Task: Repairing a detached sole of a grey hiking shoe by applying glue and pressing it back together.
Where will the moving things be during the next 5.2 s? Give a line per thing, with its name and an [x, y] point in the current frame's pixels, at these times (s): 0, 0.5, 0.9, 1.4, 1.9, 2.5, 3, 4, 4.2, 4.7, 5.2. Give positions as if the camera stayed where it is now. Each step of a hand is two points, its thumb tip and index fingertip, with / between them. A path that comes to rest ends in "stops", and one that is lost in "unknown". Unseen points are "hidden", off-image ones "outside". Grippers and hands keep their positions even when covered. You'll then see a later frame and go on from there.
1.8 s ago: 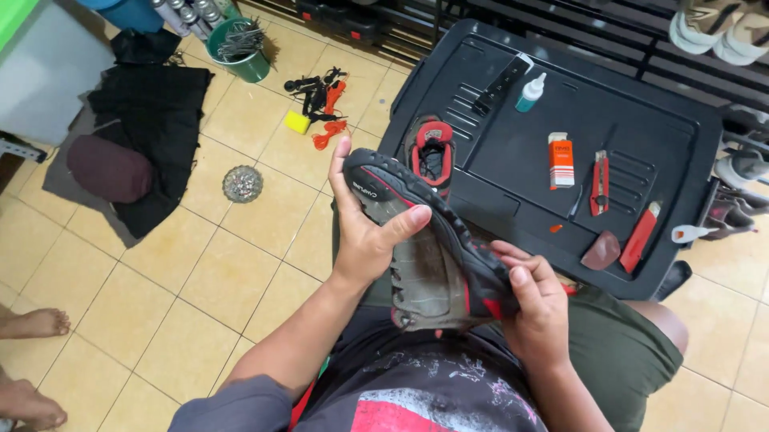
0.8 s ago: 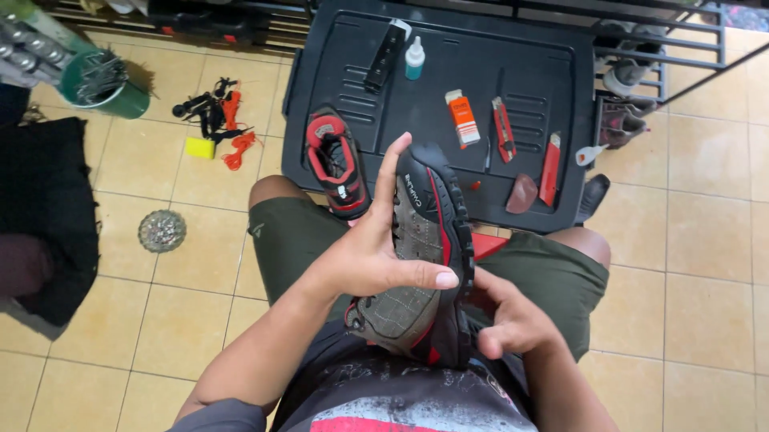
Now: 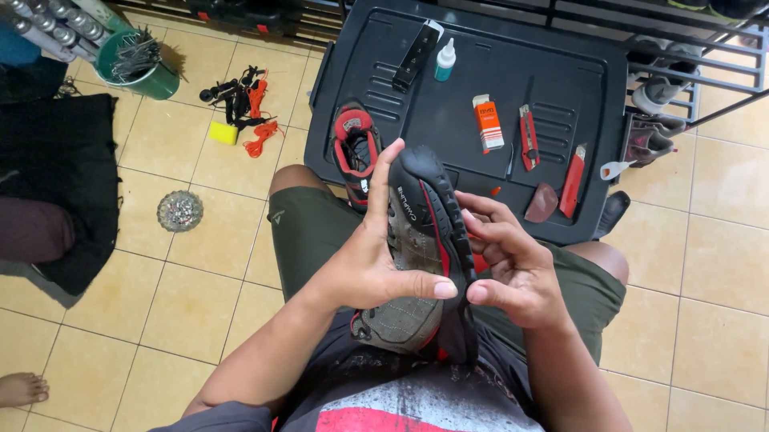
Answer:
grey hiking shoe with red trim: [423, 254] [426, 250] [413, 234] [388, 240] [395, 237] [396, 234] [399, 231] [395, 232] [396, 232] [499, 250] [488, 278]
left hand: [450, 289]/[398, 143] [455, 282]/[407, 134] [434, 283]/[424, 148] [413, 296]/[386, 157] [422, 287]/[394, 155] [425, 285]/[400, 155] [422, 267]/[394, 147] [418, 264]/[393, 147] [419, 263]/[393, 145] [501, 271]/[444, 179] [461, 237]/[463, 207]
right hand: [473, 294]/[467, 221] [482, 286]/[473, 214] [453, 276]/[459, 178] [422, 276]/[418, 193] [427, 295]/[426, 195] [429, 288]/[429, 194] [446, 286]/[436, 183] [429, 272]/[432, 187] [430, 270]/[435, 186] [530, 241]/[512, 206] [503, 264]/[482, 236]

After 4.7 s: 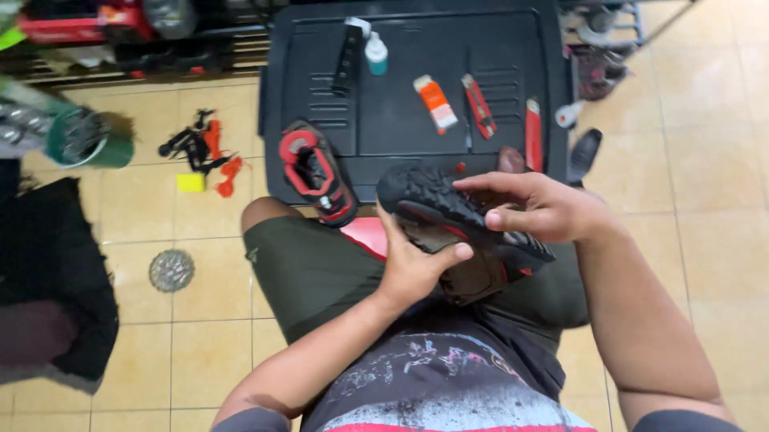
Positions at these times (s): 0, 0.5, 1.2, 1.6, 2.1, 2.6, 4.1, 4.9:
grey hiking shoe with red trim: [466, 234] [461, 265] [458, 278] [458, 276] [460, 273] [460, 267] [461, 268] [463, 261]
left hand: [473, 254]/[396, 179] [423, 234]/[418, 203] [453, 251]/[432, 232] [451, 243]/[432, 236] [453, 241]/[435, 233] [461, 236]/[440, 226] [456, 230]/[435, 236] [447, 229]/[438, 230]
right hand: [492, 217]/[468, 187] [471, 247]/[448, 224] [456, 244]/[433, 230] [457, 239]/[433, 230] [456, 235]/[432, 230] [466, 229]/[440, 221] [469, 225]/[454, 211] [565, 123]/[583, 121]

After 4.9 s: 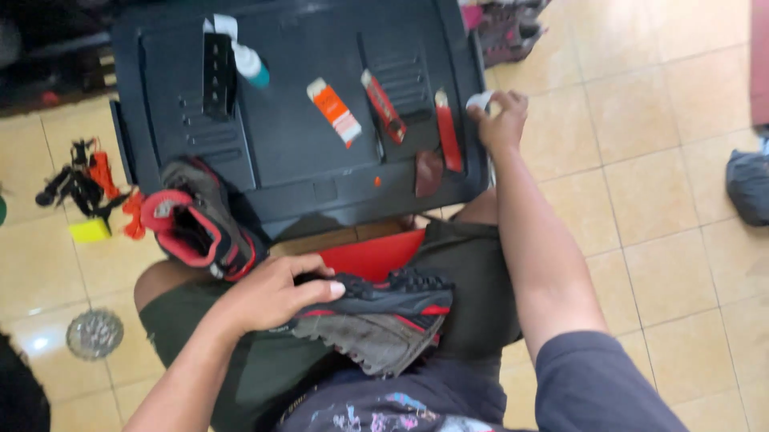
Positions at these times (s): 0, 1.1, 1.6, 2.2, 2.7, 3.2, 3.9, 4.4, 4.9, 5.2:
grey hiking shoe with red trim: [367, 319] [345, 354] [345, 359] [349, 356] [349, 357] [346, 358] [347, 357] [340, 362] stops
small white glue bottle: [481, 103] [381, 328] [387, 330] [387, 336] [385, 338] [382, 341] [373, 344] [359, 346] [366, 344] [420, 326]
left hand: [339, 291]/[337, 282] [315, 323]/[305, 334] [337, 324]/[293, 338] [341, 324]/[318, 326] [340, 322]/[312, 329] [339, 320]/[300, 334] [337, 320]/[308, 330] [337, 321]/[300, 334] [336, 319]/[289, 335] [331, 321]/[297, 335]
right hand: [472, 107]/[490, 102] [390, 338]/[387, 312] [397, 335]/[400, 313] [401, 336]/[404, 317] [400, 337]/[405, 318] [401, 338]/[404, 321] [393, 342]/[399, 320] [382, 339]/[387, 323] [393, 335]/[397, 318] [442, 322]/[446, 294]

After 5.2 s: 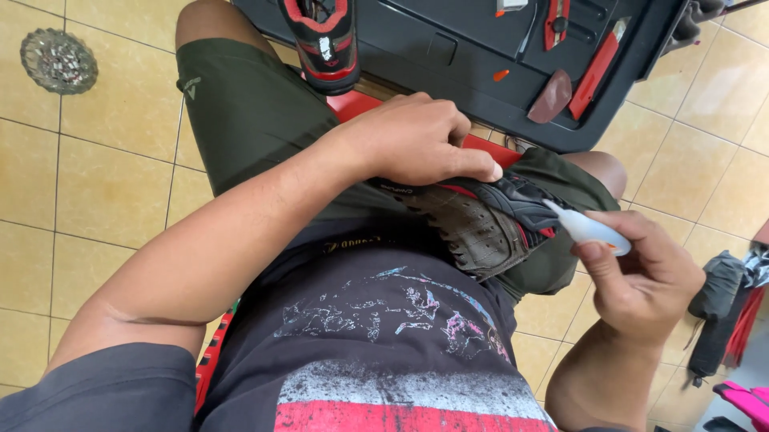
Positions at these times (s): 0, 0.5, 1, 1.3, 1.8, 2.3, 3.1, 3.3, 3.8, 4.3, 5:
grey hiking shoe with red trim: [475, 218] [478, 217] [484, 214] [477, 211] [475, 203] [477, 205] [449, 209] [444, 213] stops
small white glue bottle: [589, 229] [681, 192] [693, 98] [659, 63] [638, 69] [653, 67] stops
left hand: [499, 174]/[435, 171] [500, 172]/[440, 158] [490, 169]/[448, 161] [484, 167]/[451, 158] [481, 158]/[453, 155] [480, 153]/[435, 147] [422, 210]/[438, 166] [414, 203]/[427, 166] [418, 197]/[426, 167] stops
right hand: [583, 240]/[598, 217] [667, 205]/[689, 170] [677, 99]/[698, 102] [651, 60]/[667, 69] [628, 69]/[648, 74] [688, 118]/[732, 114] [419, 203]/[434, 166] stops

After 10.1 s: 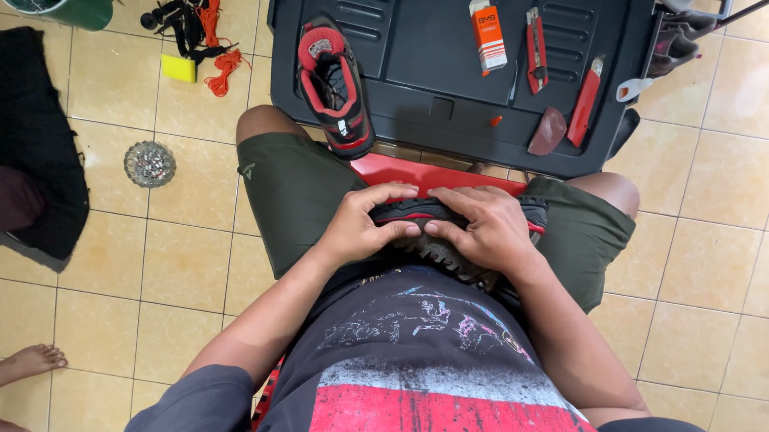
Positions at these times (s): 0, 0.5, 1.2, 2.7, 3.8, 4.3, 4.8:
grey hiking shoe with red trim: [445, 235] [445, 236] [438, 184] [462, 175] [473, 192] [478, 190] [481, 190]
left hand: [419, 229]/[416, 193] [420, 222]/[415, 194] [467, 185]/[435, 111] [477, 154]/[452, 83] [430, 169]/[418, 125] [462, 147]/[462, 100] [457, 143]/[462, 98]
right hand: [427, 226]/[432, 192] [426, 226]/[431, 192] [491, 193]/[487, 167] [501, 159]/[520, 124] [477, 177]/[519, 85] [477, 198]/[545, 76] [478, 202]/[549, 77]

